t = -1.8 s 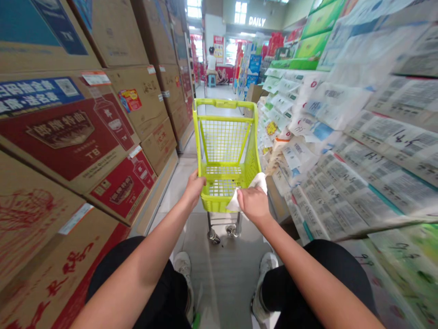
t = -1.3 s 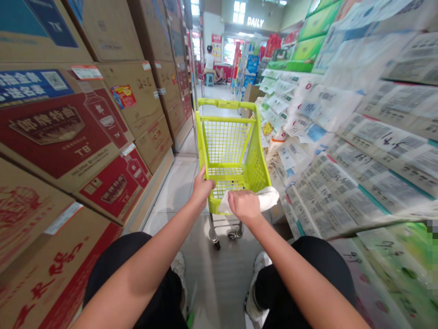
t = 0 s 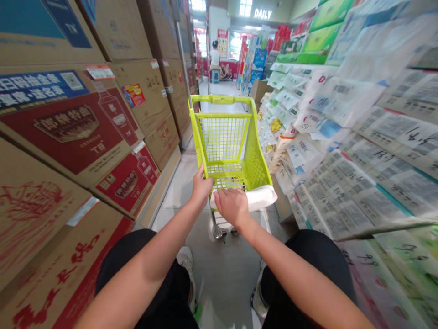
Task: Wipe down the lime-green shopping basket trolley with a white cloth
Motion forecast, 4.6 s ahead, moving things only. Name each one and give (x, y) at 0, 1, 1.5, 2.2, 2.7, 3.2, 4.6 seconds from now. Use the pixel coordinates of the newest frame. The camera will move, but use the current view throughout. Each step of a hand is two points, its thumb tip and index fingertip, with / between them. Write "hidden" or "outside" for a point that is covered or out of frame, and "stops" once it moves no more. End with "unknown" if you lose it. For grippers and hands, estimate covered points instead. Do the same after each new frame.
white cloth: (253, 198) (249, 188) (251, 192) (252, 190) (258, 194) (250, 186) (250, 188)
left hand: (214, 181)/(213, 162) (205, 175)/(205, 158) (210, 178)/(211, 162) (210, 176)/(210, 159) (217, 180)/(214, 164) (205, 175)/(203, 158) (206, 177)/(206, 158)
right hand: (215, 193)/(220, 198) (232, 191)/(236, 197) (229, 190)/(233, 197) (229, 187)/(233, 194) (226, 190)/(230, 198) (232, 191)/(236, 197) (233, 190)/(236, 196)

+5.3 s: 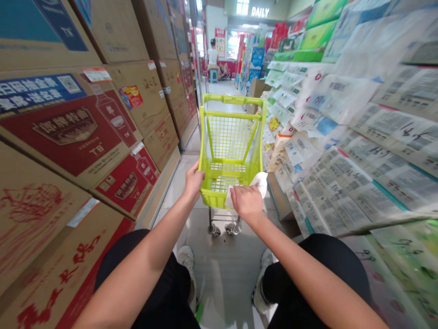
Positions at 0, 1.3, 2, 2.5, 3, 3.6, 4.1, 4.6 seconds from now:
lime-green shopping trolley: (230, 161) (228, 160) (228, 162) (238, 164) (246, 174) (245, 166) (243, 164) (248, 162)
white cloth: (250, 188) (248, 188) (239, 193) (227, 213) (251, 215) (256, 187) (244, 189) (251, 187)
left hand: (206, 177)/(207, 159) (205, 175)/(205, 158) (193, 176)/(201, 156) (219, 183)/(222, 169) (237, 231)/(233, 222) (232, 207)/(227, 205) (217, 195)/(211, 202) (224, 210)/(217, 208)
right hand: (230, 190)/(234, 196) (229, 189)/(232, 196) (225, 209)/(231, 202) (243, 193)/(242, 187) (275, 176)/(275, 184) (282, 170)/(282, 175) (228, 189)/(232, 190) (222, 201)/(227, 201)

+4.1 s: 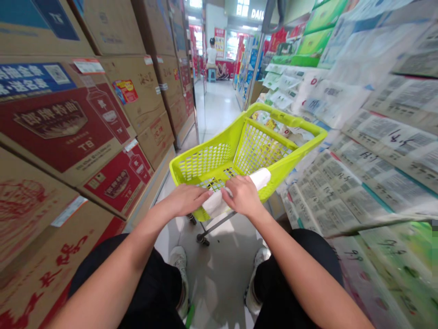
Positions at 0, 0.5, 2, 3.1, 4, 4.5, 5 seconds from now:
white cloth: (240, 189) (247, 187) (249, 190) (251, 194) (249, 190) (255, 182) (256, 184)
left hand: (212, 195)/(206, 202) (219, 210)/(212, 208) (220, 213)/(215, 211) (226, 215)/(215, 208) (227, 210)/(217, 205) (231, 202)/(224, 195) (215, 201)/(210, 194)
right hand: (224, 189)/(228, 190) (217, 201)/(223, 201) (234, 198)/(237, 200) (240, 197)/(243, 204) (233, 195)/(237, 196) (236, 189)/(237, 188) (237, 185)/(240, 181)

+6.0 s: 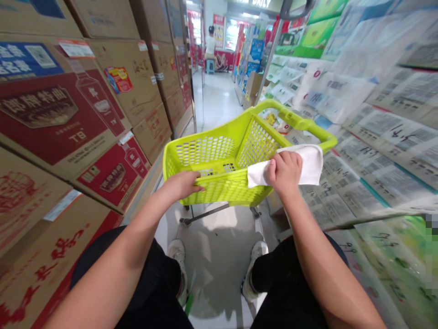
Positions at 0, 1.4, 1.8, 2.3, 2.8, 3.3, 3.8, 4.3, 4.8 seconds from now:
white cloth: (287, 166) (263, 172) (279, 169) (250, 175) (234, 180) (240, 179) (241, 177) (294, 162) (284, 168)
left hand: (202, 188)/(198, 183) (206, 187)/(205, 180) (201, 186)/(201, 180) (199, 186)/(201, 184) (200, 187)/(204, 184) (206, 186)/(207, 183) (208, 183)/(202, 182) (197, 169)/(185, 182) (211, 172)/(205, 177)
right hand: (266, 163)/(266, 164) (239, 180)/(245, 165) (255, 169)/(259, 155) (238, 178)/(242, 161) (228, 185)/(230, 166) (223, 180)/(230, 170) (225, 188)/(232, 167) (281, 161)/(288, 149) (273, 166)/(277, 152)

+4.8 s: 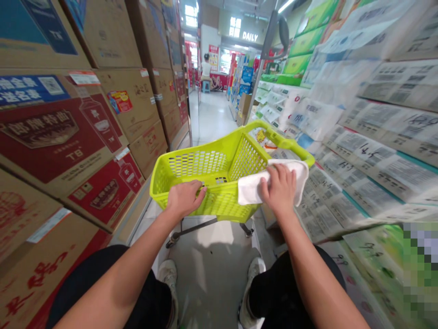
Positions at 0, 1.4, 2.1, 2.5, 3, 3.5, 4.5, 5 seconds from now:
lime-green shopping trolley: (224, 177) (199, 172) (196, 173) (197, 172) (210, 173) (211, 171) (204, 170) (203, 171)
white cloth: (272, 183) (230, 192) (225, 177) (223, 193) (220, 200) (238, 179) (232, 174) (241, 175)
left hand: (205, 187)/(199, 192) (230, 196)/(230, 180) (193, 179)/(196, 166) (186, 178)/(193, 187) (187, 174)/(188, 187) (190, 172)/(190, 183) (180, 164)/(175, 176) (165, 166)/(162, 179)
right hand: (262, 181)/(265, 168) (240, 194)/(239, 172) (234, 179)/(232, 185) (232, 198)/(235, 200) (224, 218)/(219, 198) (257, 181)/(249, 163) (240, 162)/(242, 158) (247, 171)/(248, 167)

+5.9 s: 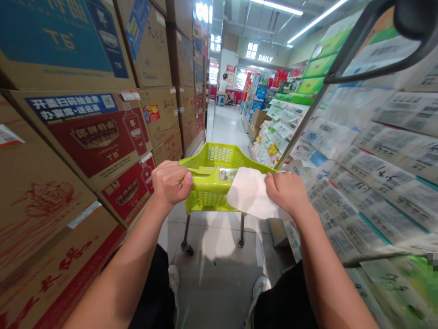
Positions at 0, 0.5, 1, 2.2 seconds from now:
white cloth: (256, 193) (259, 190) (258, 202) (264, 191)
left hand: (190, 175)/(185, 185) (189, 173)/(188, 182) (187, 175)/(185, 184) (199, 178)/(195, 188)
right hand: (268, 175)/(270, 186) (276, 182)/(267, 187) (266, 178)/(272, 195) (278, 178)/(278, 191)

